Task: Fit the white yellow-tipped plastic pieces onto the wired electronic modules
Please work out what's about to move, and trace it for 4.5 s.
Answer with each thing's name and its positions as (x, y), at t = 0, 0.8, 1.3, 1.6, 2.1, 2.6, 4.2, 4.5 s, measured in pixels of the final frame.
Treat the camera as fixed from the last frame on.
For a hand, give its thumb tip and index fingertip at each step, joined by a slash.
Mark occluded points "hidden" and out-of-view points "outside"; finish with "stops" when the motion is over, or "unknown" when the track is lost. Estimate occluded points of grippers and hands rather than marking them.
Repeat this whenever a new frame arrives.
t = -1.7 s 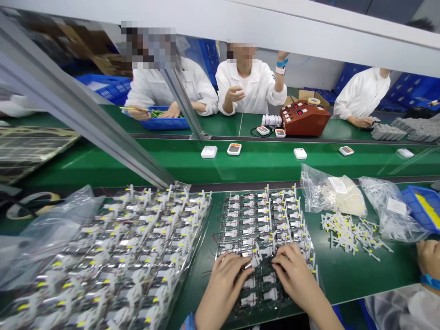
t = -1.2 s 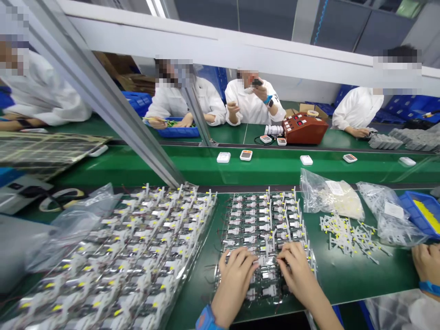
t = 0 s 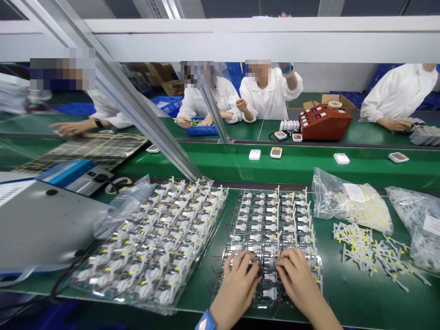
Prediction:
white wired electronic module: hidden (255, 283) (266, 302) (274, 301) (278, 299) (270, 288) (271, 318) (267, 310)
white yellow-tipped plastic piece: hidden hidden (351, 244) (337, 242) (315, 288) (283, 284) (280, 318) (275, 319)
left hand: (254, 275)/(260, 273) (253, 276)/(253, 284) (250, 277)/(256, 281) (262, 286)/(261, 274) (266, 298)/(273, 277) (260, 285)/(263, 282) unknown
right hand: (281, 267)/(275, 270) (346, 256)/(343, 254) (351, 249)/(349, 243) (339, 247)/(339, 239) (319, 270)/(320, 269) (287, 286)/(283, 282) (280, 307)/(278, 302) (280, 306)/(280, 297)

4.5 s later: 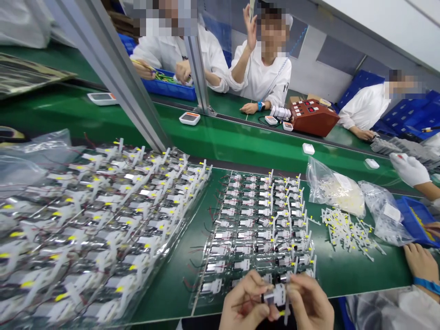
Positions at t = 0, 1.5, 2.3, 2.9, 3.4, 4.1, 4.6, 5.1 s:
white wired electronic module: (276, 295) (270, 286) (267, 281) (264, 263) stops
white yellow-tipped plastic piece: (287, 303) (283, 279) (276, 273) (273, 260) stops
right hand: (292, 288)/(290, 280) (281, 284)/(283, 293) (278, 279)/(277, 287) (279, 262)/(274, 261) (284, 263)/(279, 267) (280, 266)/(276, 268) (319, 225)/(318, 223) (322, 225)/(319, 225)

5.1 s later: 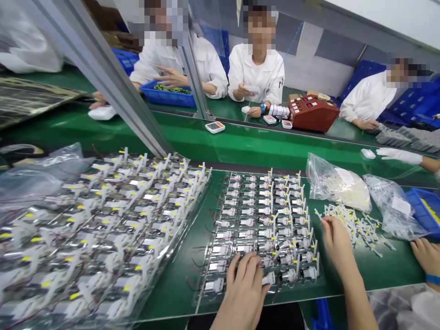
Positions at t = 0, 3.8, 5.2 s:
left hand: (263, 280)/(265, 276) (240, 204)/(245, 203) unknown

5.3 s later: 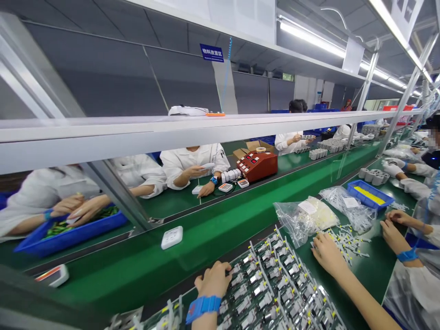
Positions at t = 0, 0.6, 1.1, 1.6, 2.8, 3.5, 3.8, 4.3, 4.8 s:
white yellow-tipped plastic piece: hidden (298, 250) (274, 242) (276, 240) (273, 246) (273, 252) (272, 252) (273, 253) (277, 240)
left hand: (228, 277)/(233, 271) (232, 278)/(232, 272) (227, 280)/(227, 274) (225, 271)/(226, 274) (261, 242)/(254, 242) (265, 243)/(254, 241) (266, 242)/(255, 241) (269, 243)/(257, 241) (264, 238)/(255, 236)
right hand: (316, 246)/(315, 249) (300, 250)/(300, 256) (277, 243)/(274, 246) (279, 243)/(276, 245) (277, 247)/(275, 248) (275, 259)/(271, 261) (275, 259)/(270, 261) (274, 260)/(272, 263) (281, 247)/(279, 245)

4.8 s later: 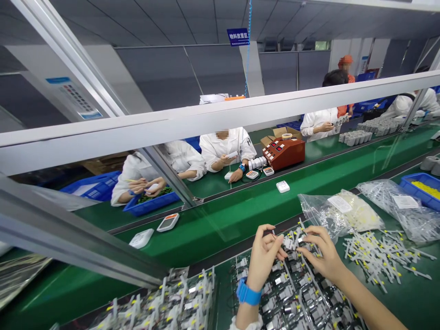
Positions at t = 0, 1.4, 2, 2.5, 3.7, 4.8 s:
left hand: (284, 234)/(275, 230) (292, 255)/(294, 247) (251, 251)/(253, 250) (255, 247)/(252, 241) (235, 272)/(246, 258) (247, 264)/(250, 269)
right hand: (303, 247)/(302, 244) (299, 246)/(301, 256) (300, 241)/(299, 246) (302, 241)/(302, 245) unknown

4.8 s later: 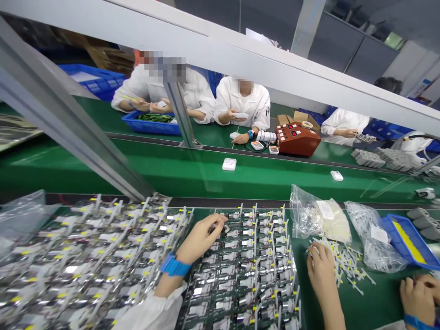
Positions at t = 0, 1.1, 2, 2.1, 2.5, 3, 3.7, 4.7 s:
white wired electronic module: hidden (247, 257) (244, 267) (245, 268) (249, 269) (251, 265) (257, 275) hidden
left hand: (225, 221)/(225, 227) (230, 245)/(230, 248) (237, 265)/(219, 259) (238, 264)/(220, 258) (241, 264)/(225, 259) (244, 261)/(231, 253) (253, 281)/(254, 273) (230, 223)/(232, 222)
right hand: (311, 253)/(306, 248) (261, 261)/(267, 257) (258, 267)/(268, 262) (258, 267)/(268, 262) (259, 268)/(267, 266) (261, 266)/(257, 280) (264, 271)/(266, 286) (272, 274)/(273, 285)

